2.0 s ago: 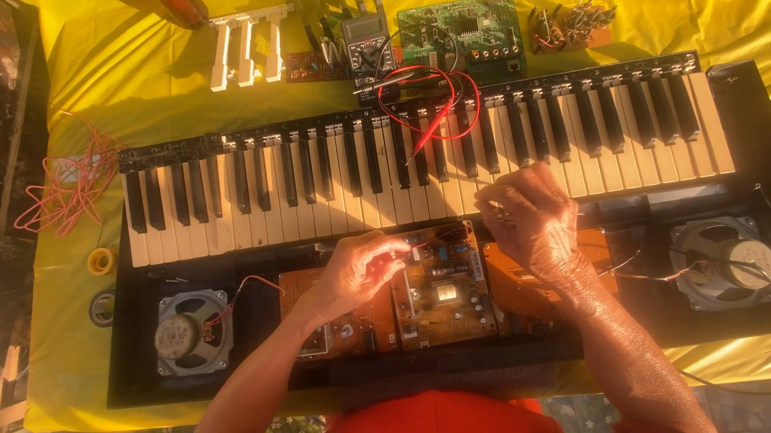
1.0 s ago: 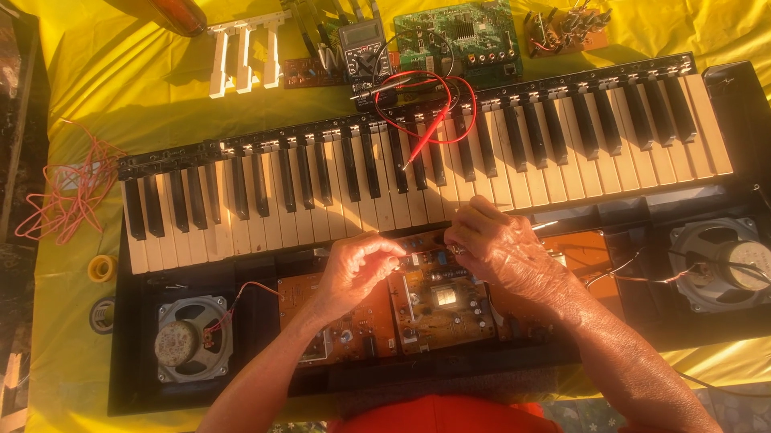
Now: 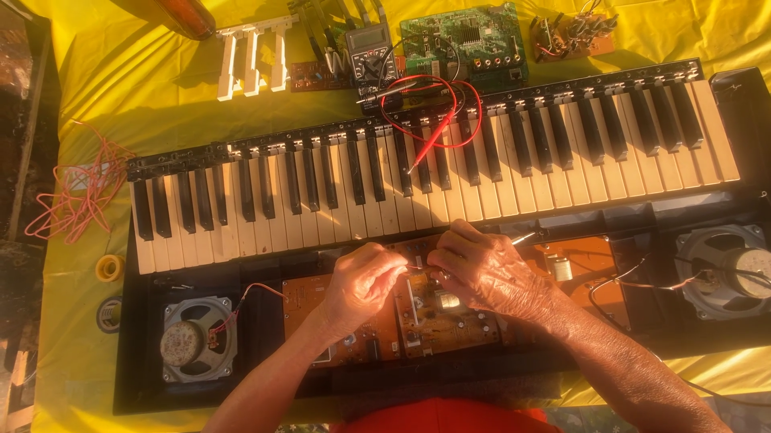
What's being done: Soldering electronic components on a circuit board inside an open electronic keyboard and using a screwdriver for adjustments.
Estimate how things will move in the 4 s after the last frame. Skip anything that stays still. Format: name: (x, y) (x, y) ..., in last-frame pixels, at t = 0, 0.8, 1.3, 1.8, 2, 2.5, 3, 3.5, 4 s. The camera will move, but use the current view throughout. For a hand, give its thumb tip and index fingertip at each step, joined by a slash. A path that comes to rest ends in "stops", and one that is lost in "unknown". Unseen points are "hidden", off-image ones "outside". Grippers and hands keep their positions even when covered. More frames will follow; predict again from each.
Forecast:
left hand: (400, 263)/(407, 267) (401, 275)/(405, 276) (406, 268)/(406, 272) (410, 263)/(407, 267) (415, 265)/(412, 270) (409, 252)/(407, 258) (397, 252)/(398, 259) (389, 256)/(389, 264) (397, 246)/(399, 260)
right hand: (431, 268)/(440, 267) (435, 260)/(442, 260) (437, 258)/(443, 259) (439, 257)/(443, 258) (440, 256)/(445, 257) (438, 256)/(442, 254) (440, 257)/(443, 261) (442, 253)/(441, 257) (438, 250)/(434, 256)

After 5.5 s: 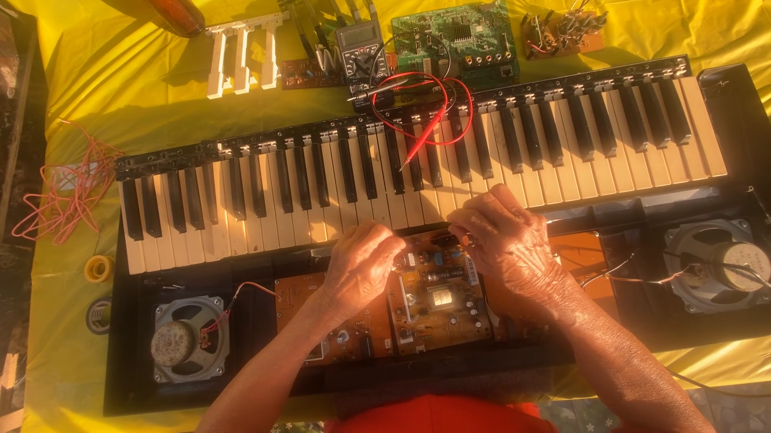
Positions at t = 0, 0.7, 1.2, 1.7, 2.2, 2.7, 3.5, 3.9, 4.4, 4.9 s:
slim metal screwdriver: hidden hidden (551, 225) (548, 229) (547, 230) (557, 230) (540, 231) (536, 234) (523, 236) (523, 238)
left hand: (393, 239)/(398, 252) (390, 240)/(395, 256) (404, 244)/(405, 250) (416, 250)/(416, 257) (419, 245)/(418, 253) (416, 244)/(415, 251) (413, 239)/(412, 245) (408, 238)/(409, 241) (410, 248)/(406, 246) (399, 251)/(400, 251)
right hand: (449, 225)/(456, 224) (453, 231)/(458, 227) (468, 242)/(462, 231) (471, 243)/(464, 239) (464, 245)/(458, 238) (475, 240)/(465, 230) (466, 234)/(457, 227) (461, 238)/(453, 232) (445, 255)/(440, 240) (450, 255)/(439, 241)

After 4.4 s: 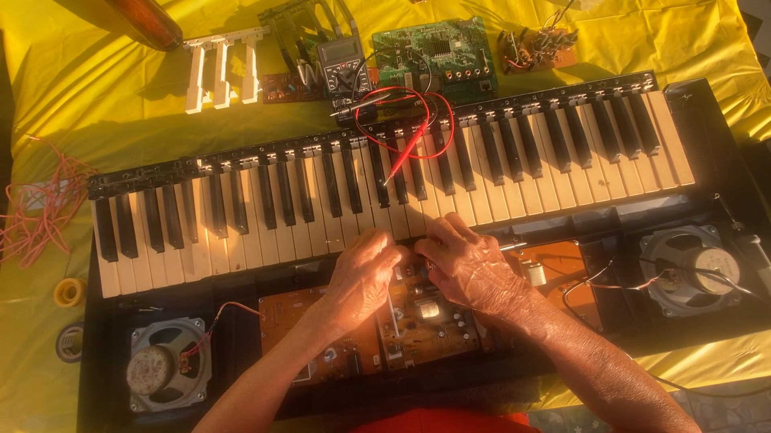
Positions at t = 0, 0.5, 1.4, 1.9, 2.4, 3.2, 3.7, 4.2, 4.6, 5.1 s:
left hand: (396, 262)/(392, 261) (385, 265)/(386, 265) (386, 259)/(387, 269) (392, 262)/(394, 270) (388, 263)/(397, 271) (404, 251)/(410, 222) (412, 251)/(420, 221) (412, 245)/(419, 215) (414, 252)/(418, 239) (401, 250)/(405, 250)
right hand: (431, 269)/(425, 254) (436, 268)/(425, 255) (438, 275)/(425, 259) (437, 276)/(423, 258) (438, 277)/(424, 260) (441, 265)/(404, 252) (422, 274)/(411, 254) (467, 256)/(437, 247) (448, 275)/(422, 262) (453, 275)/(418, 271)

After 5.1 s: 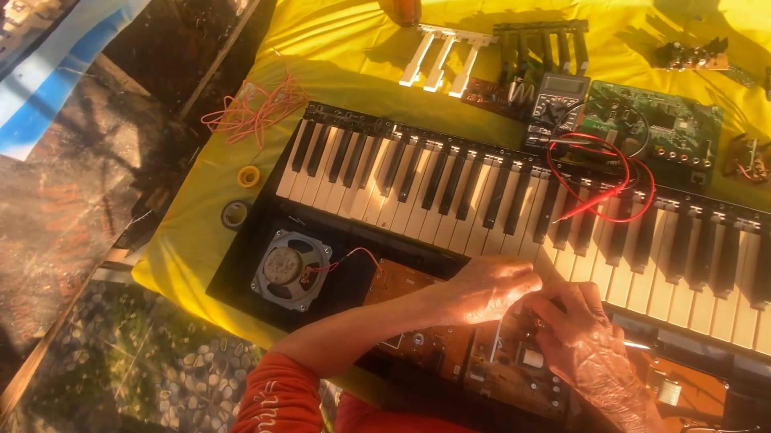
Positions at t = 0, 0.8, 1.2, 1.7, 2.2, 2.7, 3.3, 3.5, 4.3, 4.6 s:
small brown power supply circuit board: (520, 357) (520, 357) (520, 357) (520, 357) (520, 357) (520, 357) (520, 357) (520, 357) (535, 338) (531, 337)
slim metal screwdriver: (634, 345) (639, 346) hidden hidden hidden hidden (678, 337) (669, 334) (701, 371) (659, 401)
left hand: (520, 285)/(529, 289) (519, 293)/(534, 292) (520, 295)/(533, 297) (540, 291)/(562, 270) (542, 292)/(562, 278) (512, 289)/(524, 280) (519, 287)/(520, 293) (514, 278)/(512, 282) (522, 281)/(531, 286) (507, 325)/(517, 321)
right hand: (560, 337)/(527, 313) (548, 340)/(528, 307) (567, 280)/(549, 262) (585, 240)/(569, 227) (534, 257)/(518, 244) (582, 293)/(572, 281) (573, 301)/(568, 293) (567, 305)/(561, 290) (737, 370)/(680, 336) (641, 383)/(643, 388)

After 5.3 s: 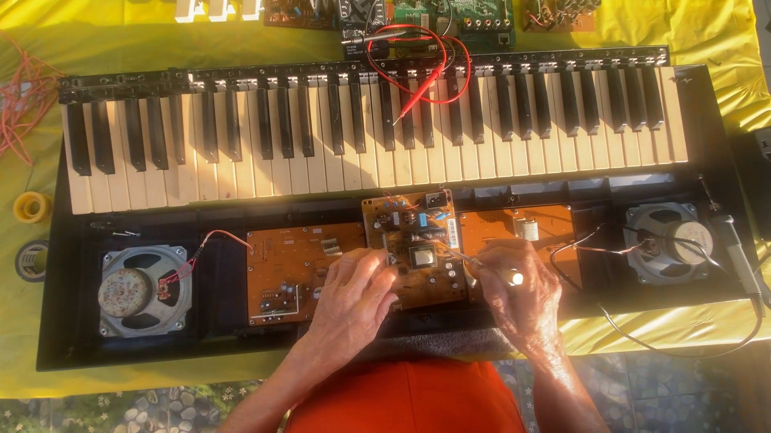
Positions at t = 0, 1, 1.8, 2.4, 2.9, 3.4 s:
slim metal screwdriver: (488, 268) (473, 274) (477, 270) (462, 270) (472, 281) (459, 285)
left hand: (388, 292)/(391, 277) (397, 260)/(408, 248) (408, 247)/(410, 251) (413, 252)/(411, 250) (433, 261)/(416, 253) (416, 256)/(412, 248)
right hand: (481, 262)/(488, 258) (480, 272)/(480, 274) (530, 265)/(492, 288) (474, 268)/(474, 293) (480, 305)/(478, 303) (466, 310)/(466, 312)

